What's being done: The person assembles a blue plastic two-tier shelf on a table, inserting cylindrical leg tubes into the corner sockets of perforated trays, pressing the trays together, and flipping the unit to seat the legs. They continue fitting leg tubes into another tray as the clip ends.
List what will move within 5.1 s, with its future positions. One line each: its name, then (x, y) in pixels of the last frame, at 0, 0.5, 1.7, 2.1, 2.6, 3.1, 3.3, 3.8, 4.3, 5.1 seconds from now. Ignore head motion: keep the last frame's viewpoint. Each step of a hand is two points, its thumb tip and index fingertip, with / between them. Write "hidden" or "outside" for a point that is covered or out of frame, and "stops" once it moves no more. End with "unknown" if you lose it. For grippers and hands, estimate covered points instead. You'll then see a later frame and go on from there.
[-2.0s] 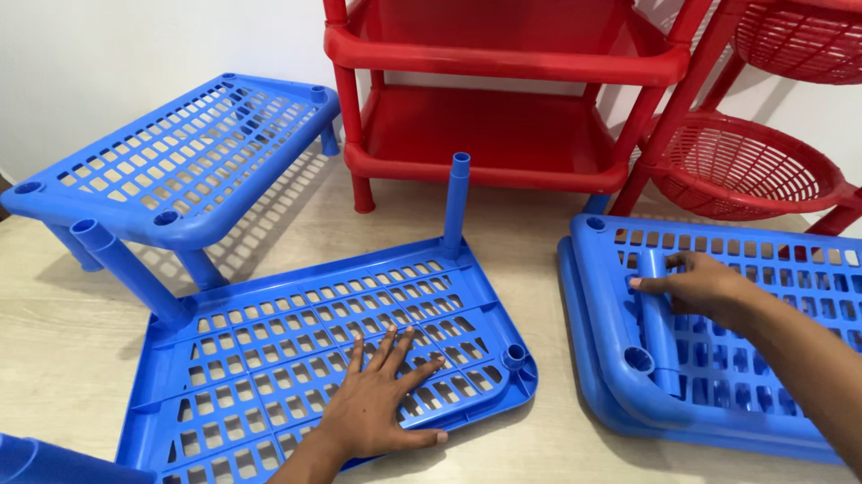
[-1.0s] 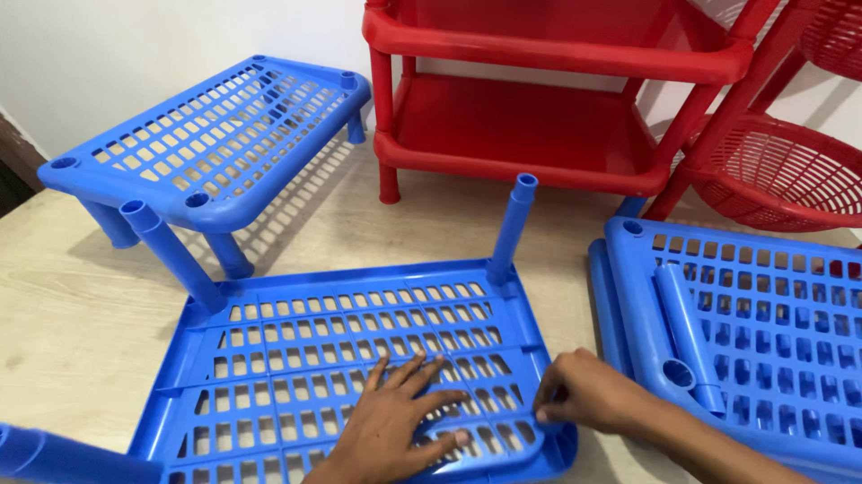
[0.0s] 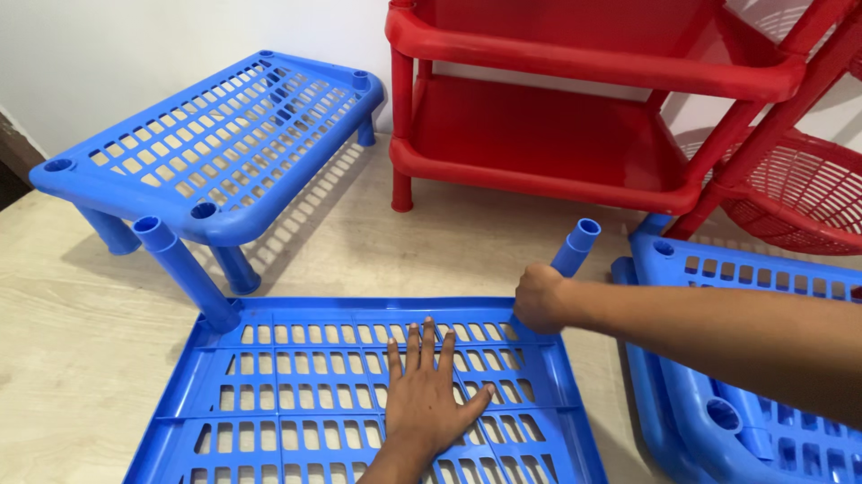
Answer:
right hand: (546, 319)/(546, 313) (498, 254)/(497, 220) (558, 297)/(539, 267) (538, 293)/(553, 276) (534, 312)/(535, 283) (540, 309)/(529, 278) (529, 305)/(535, 281) (549, 303)/(534, 277) (540, 321)/(544, 277) (550, 371)/(552, 339)

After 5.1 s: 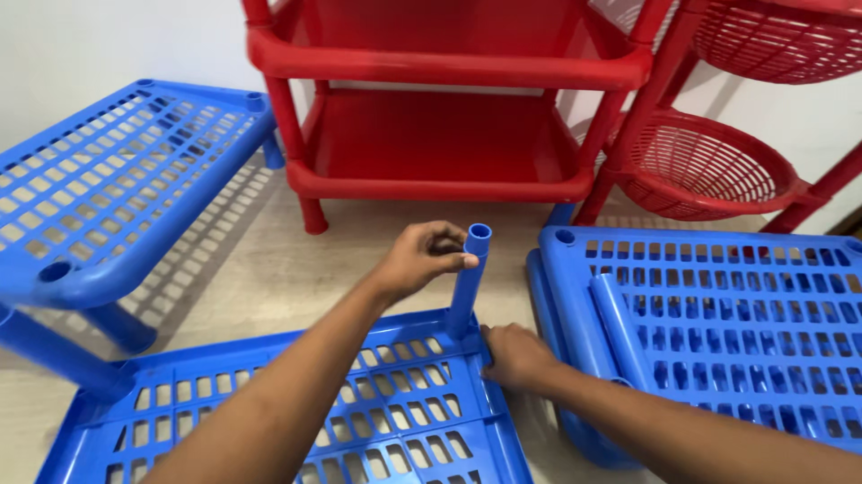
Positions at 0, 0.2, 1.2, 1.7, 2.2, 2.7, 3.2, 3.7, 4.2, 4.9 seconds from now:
blue leg tube: (467, 278) (481, 265) (481, 270) (480, 271) (482, 271) (478, 268) (483, 263) (467, 225) (601, 284) (655, 381)
left hand: (478, 260)/(474, 240) (500, 276)/(469, 255) (492, 287)/(466, 268) (489, 304)/(486, 271) (483, 300)/(469, 283) (489, 300)/(456, 288) (481, 306)/(470, 284) (482, 257)/(469, 260) (552, 346)/(518, 301) (397, 373)/(381, 342)
right hand: (487, 377)/(487, 344) (471, 419)/(467, 337) (476, 463)/(456, 377) (479, 462)/(444, 361) (481, 459)/(460, 392) (473, 455)/(460, 382) (480, 459)/(453, 371) (475, 404)/(452, 360) (594, 273)/(597, 256) (600, 299)/(605, 287)

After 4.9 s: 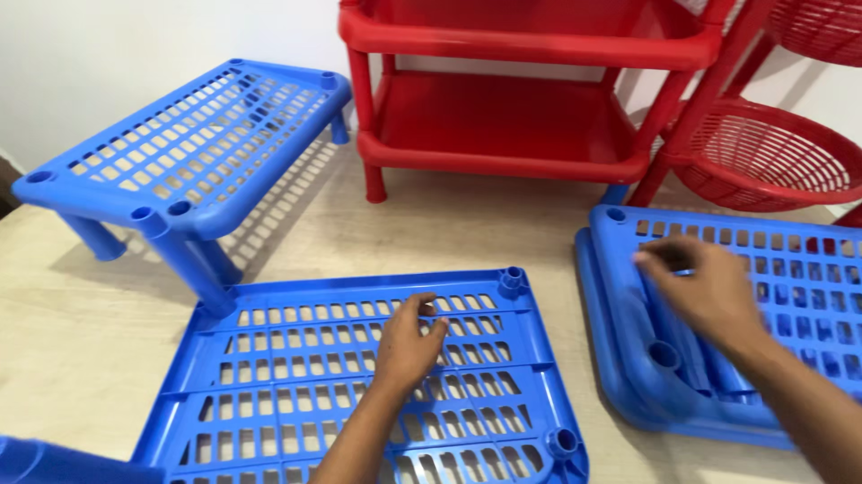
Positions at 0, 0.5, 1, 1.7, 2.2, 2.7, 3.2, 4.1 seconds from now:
blue perforated tray: (364, 379) (379, 368) (398, 317) (431, 298) (423, 284) stops
blue leg tube: (67, 467) (91, 459) (230, 441) (456, 412) (311, 442) (305, 458) (419, 417) (440, 407)
blue leg tube: (185, 262) (190, 261) (196, 266) (284, 327) (270, 326) stops
left hand: (446, 319)/(432, 293) (359, 340)/(355, 320) (311, 346)/(363, 298) (427, 365)/(435, 317) (440, 478)/(464, 377) (447, 468)/(455, 375) stops
right hand: (642, 265)/(648, 257) (415, 424)/(465, 339) (466, 313)/(477, 253) (490, 263)/(477, 252) (512, 284)/(478, 391) (551, 330)/(470, 376) (469, 432)/(459, 378) (463, 434)/(464, 390)

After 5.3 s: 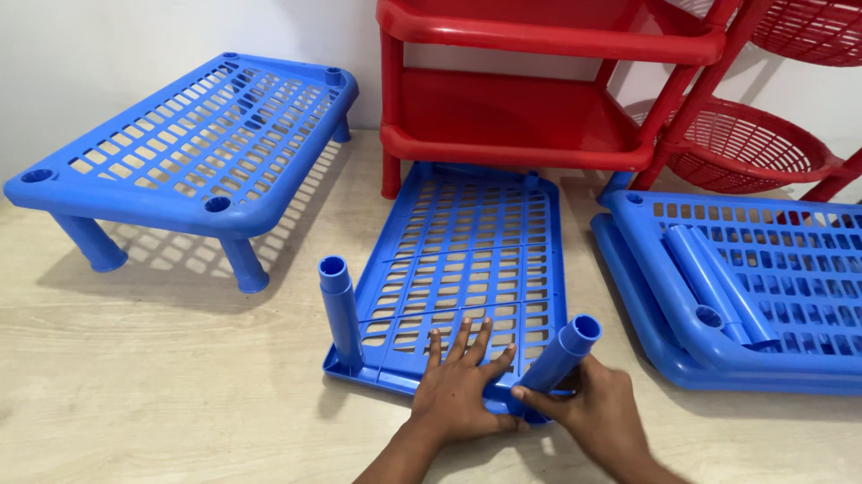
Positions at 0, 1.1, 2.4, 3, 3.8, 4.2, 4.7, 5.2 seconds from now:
blue leg tube: (552, 366) (546, 359) (560, 352) (543, 354) (531, 351) (522, 354) (548, 345) (577, 251)
left hand: (526, 437)/(514, 349) (552, 404)/(508, 334) (595, 349)/(546, 334) (583, 360)/(568, 359) (582, 351)/(525, 356) (550, 364)/(543, 370) (577, 350)/(533, 349) (623, 284)/(588, 296)
right hand: (516, 395)/(540, 371) (551, 392)/(527, 332) (551, 393)/(527, 347) (550, 428)/(524, 336) (548, 406)/(519, 347) (558, 428)/(525, 359) (565, 417)/(529, 347) (568, 424)/(534, 347)

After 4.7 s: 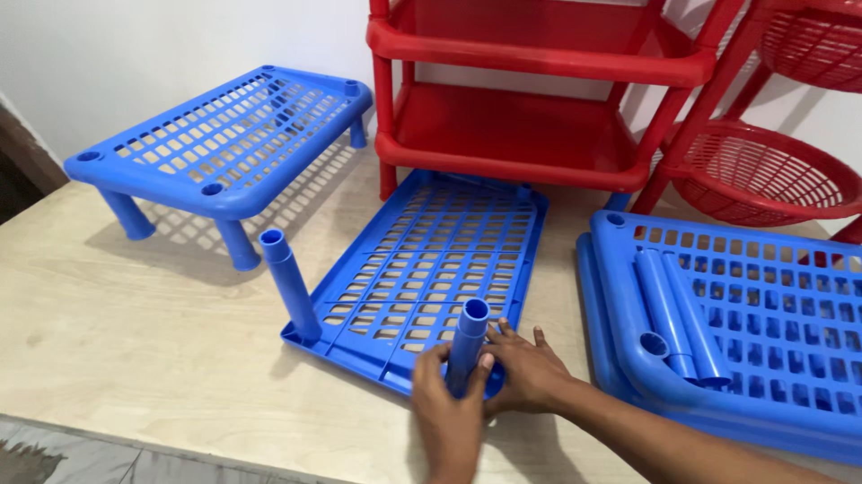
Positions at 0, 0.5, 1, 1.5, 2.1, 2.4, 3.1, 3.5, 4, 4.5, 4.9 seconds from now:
blue perforated tray: (431, 269) (431, 269) (431, 269) (431, 269) (418, 277) (438, 268) (457, 271) stops
blue leg tube: (466, 348) (496, 258) (585, 246) (716, 317) stops
blue leg tube: (291, 285) (291, 285) (291, 285) (291, 285) (278, 300) (295, 301) (348, 320) (357, 317) (354, 326) stops
left hand: (490, 355)/(454, 350) (533, 294)/(509, 304) (607, 268)/(546, 258) (514, 289)/(512, 277) (272, 296)/(292, 217) (294, 316)/(320, 292) (394, 337)/(383, 343) (388, 302)/(381, 312) (343, 350)/(360, 325) (361, 353)/(341, 308) (352, 365)/(362, 332)
right hand: (486, 424)/(469, 353) (485, 430)/(472, 353) (605, 282)/(602, 269) (724, 342)/(744, 328) (367, 382)/(373, 324) (325, 375)/(349, 328) (365, 397)/(399, 358) (373, 392)/(388, 330) (349, 395)/(376, 334) stops

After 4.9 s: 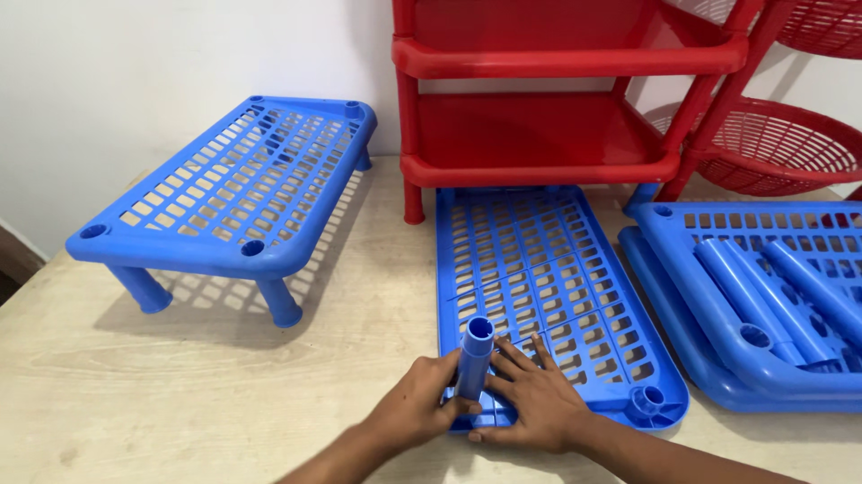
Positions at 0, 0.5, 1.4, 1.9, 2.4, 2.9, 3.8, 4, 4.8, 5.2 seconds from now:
blue perforated tray: (541, 289) (541, 289) (541, 289) (541, 289) (541, 289) (541, 289) (541, 289) (538, 288) (511, 288) (446, 269)
blue leg tube: (471, 367) (462, 368) (465, 367) (467, 363) (468, 364) (442, 272) outside (856, 290) outside outside
left hand: (475, 408)/(476, 370) (494, 397)/(475, 346) (474, 420)/(478, 352) (490, 393)/(456, 373) (467, 410)/(480, 371) (462, 305)/(445, 310) (606, 412)/(590, 375) (612, 441)/(589, 381) (559, 402)/(573, 361) (498, 314)/(420, 271)
right hand: (473, 443)/(471, 371) (474, 442)/(474, 368) (474, 440)/(473, 374) (476, 436)/(470, 365) (470, 441)/(471, 373) (470, 400)/(466, 360) (849, 271)/outside (832, 284)/(848, 265) (744, 304)/(702, 234) (635, 303)/(619, 259)

